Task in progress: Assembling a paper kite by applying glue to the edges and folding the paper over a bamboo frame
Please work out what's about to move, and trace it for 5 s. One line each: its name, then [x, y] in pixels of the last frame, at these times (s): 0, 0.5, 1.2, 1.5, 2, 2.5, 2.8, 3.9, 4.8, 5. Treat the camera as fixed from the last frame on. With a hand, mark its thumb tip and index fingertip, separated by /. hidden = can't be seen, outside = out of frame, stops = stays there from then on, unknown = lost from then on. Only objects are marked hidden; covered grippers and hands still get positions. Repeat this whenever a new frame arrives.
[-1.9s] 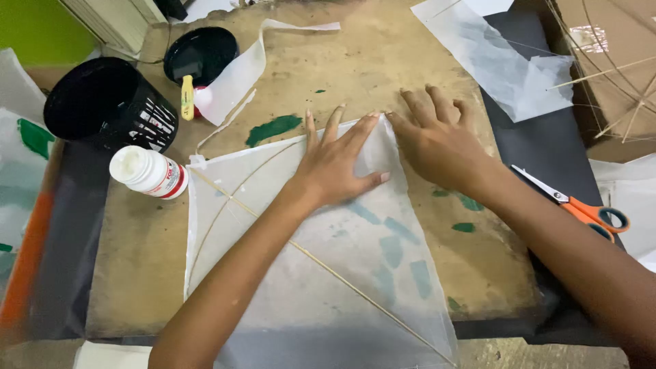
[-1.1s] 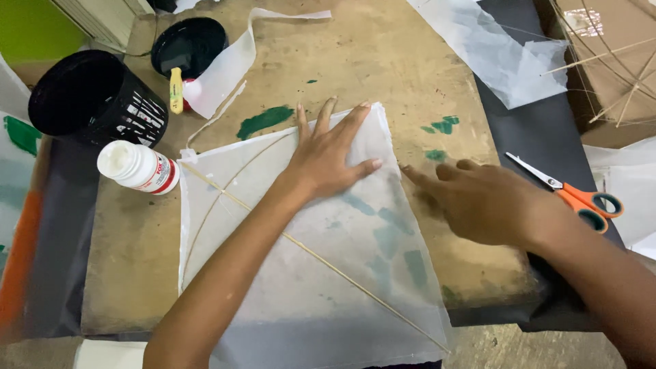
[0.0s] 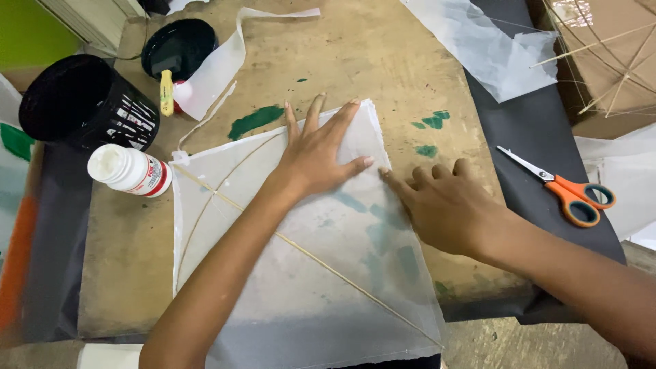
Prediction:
white paper kite with bamboo frame: [300, 244] [300, 244] [299, 242] [298, 244] [299, 236] [296, 234] [295, 235] [312, 236] stops
left hand: [370, 160]/[359, 106] [370, 160]/[359, 105] [367, 157]/[367, 103] [369, 160]/[376, 118] [380, 219]/[384, 189] [381, 203]/[389, 179] [381, 202]/[388, 180] [247, 189]/[246, 172] [140, 190]/[97, 151] [147, 189]/[119, 146]
right hand: [412, 204]/[387, 173] [416, 213]/[393, 182] [407, 197]/[398, 165] [418, 228]/[410, 184] [392, 246]/[395, 194] [389, 275]/[398, 207] [401, 299]/[415, 237] [288, 224]/[274, 184] [147, 188]/[130, 156] [149, 186]/[146, 162]

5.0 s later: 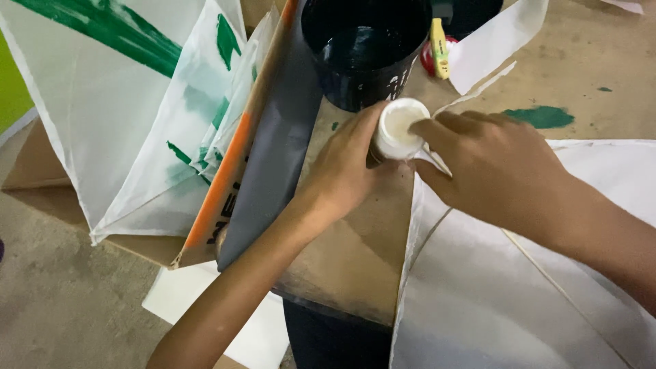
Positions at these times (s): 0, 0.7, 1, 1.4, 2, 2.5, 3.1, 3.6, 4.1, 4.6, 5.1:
white paper kite with bamboo frame: [538, 264] [538, 264] [538, 264] [538, 264] [538, 264] [538, 264] [538, 264] [535, 272] [546, 262] [544, 231] [539, 229]
white glue jar with red label: [400, 130] [437, 171] [442, 170] [441, 168] [425, 152] [432, 155] [428, 152] stops
left hand: [405, 165]/[394, 103] [390, 170]/[448, 146] [405, 168]/[458, 146] [386, 174]/[458, 145] [411, 180]/[439, 122] [477, 184]/[485, 143] outside outside outside outside outside
right hand: [418, 165]/[425, 135] [486, 214]/[467, 194] [483, 208]/[466, 181] [486, 220]/[465, 181] [485, 233]/[465, 183] [642, 269]/[612, 212] outside outside outside outside outside

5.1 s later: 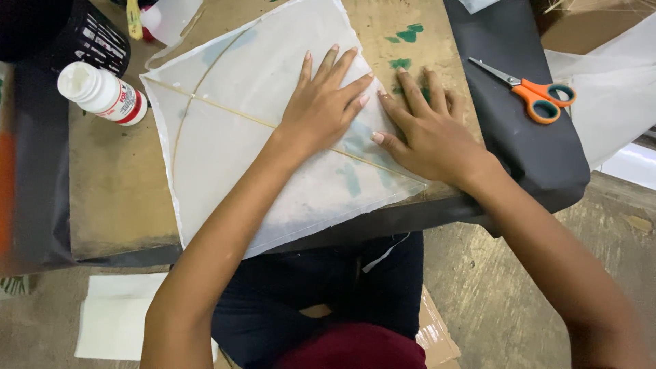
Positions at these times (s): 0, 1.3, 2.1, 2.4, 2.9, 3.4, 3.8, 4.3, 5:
white paper kite with bamboo frame: [281, 125] [278, 123] [279, 121] [281, 124] [280, 124] [281, 123] [284, 124] [273, 118] [281, 105]
left hand: [364, 97]/[372, 78] [357, 94]/[366, 71] [369, 100]/[374, 83] [358, 108]/[371, 91] [360, 106]/[371, 87] [387, 132]/[385, 93] [388, 133]/[393, 86] [363, 131]/[362, 86] [372, 96]/[367, 55]
right hand: [375, 136]/[380, 93] [374, 156]/[385, 106] [387, 160]/[397, 110] [376, 150]/[385, 100] [403, 202]/[412, 150] [403, 166]/[409, 117] [418, 148]/[420, 117] [411, 159]/[411, 116] [416, 142]/[413, 108]

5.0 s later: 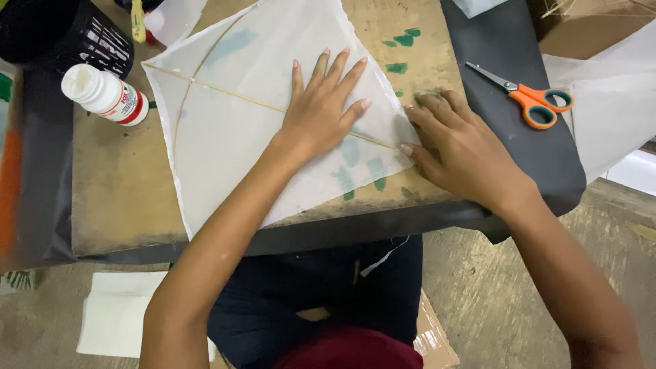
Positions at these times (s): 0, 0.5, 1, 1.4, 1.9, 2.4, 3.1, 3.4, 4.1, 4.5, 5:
white glue jar with red label: [106, 95] [106, 95] [106, 95] [106, 95] [106, 95] [106, 95] [106, 95] [106, 95] [109, 91] [124, 102] [142, 116]
left hand: [367, 100]/[364, 60] [375, 119]/[385, 94] [372, 116]/[382, 93] [374, 113]/[381, 94] [375, 117]/[385, 84] [297, 101]/[298, 84] [138, 133]/[129, 113] [75, 125]/[67, 116] [42, 80]/[57, 61] [39, 95]/[73, 60] [75, 97]/[88, 68]
right hand: [409, 147]/[407, 112] [393, 145]/[396, 102] [400, 177]/[404, 124] [409, 200]/[421, 148] [420, 158]/[421, 115] [331, 132]/[323, 97] [144, 140]/[113, 118] [103, 124]/[74, 108] [121, 103]/[99, 83] [151, 130]/[121, 106] [168, 142]/[141, 114]

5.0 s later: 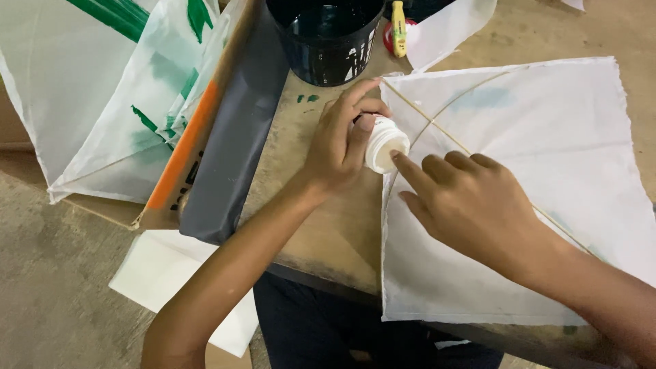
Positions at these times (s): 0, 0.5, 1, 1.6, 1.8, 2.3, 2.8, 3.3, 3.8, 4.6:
white glue jar with red label: [381, 144] [377, 142] [372, 139] [366, 132] [363, 127] [335, 116] [329, 114] stops
left hand: [368, 117]/[377, 82] [370, 117]/[373, 81] [360, 111]/[366, 79] [346, 100]/[359, 79] [339, 94]/[352, 75] [311, 79]/[320, 47] [530, 182]/[534, 158] [652, 283]/outside [638, 291]/outside [635, 293]/[654, 271]
right hand: [406, 189]/[400, 151] [413, 182]/[395, 149] [407, 182]/[389, 150] [404, 182]/[378, 145] [402, 189]/[379, 149] [436, 182]/[399, 128] outside/[636, 217] outside outside outside

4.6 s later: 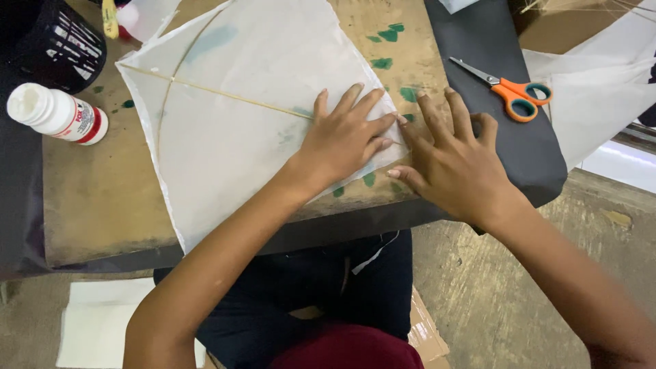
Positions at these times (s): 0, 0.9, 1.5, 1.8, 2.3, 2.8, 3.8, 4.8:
white paper kite with bamboo frame: [258, 108] [263, 103] [271, 103] [300, 108] [304, 106] [322, 109] [316, 109] [316, 109]
left hand: [386, 142]/[391, 117] [384, 142]/[402, 108] [347, 146]/[329, 87] [349, 176]/[353, 110] [302, 165]/[290, 94] [288, 154]/[271, 83] [125, 123]/[128, 103] outside/[11, 75]
right hand: [390, 170]/[403, 125] [420, 152]/[420, 103] [379, 143]/[375, 97] [380, 133]/[378, 89] [352, 129]/[345, 83] [313, 128]/[302, 85] [167, 126]/[130, 90] [68, 123]/[32, 101]

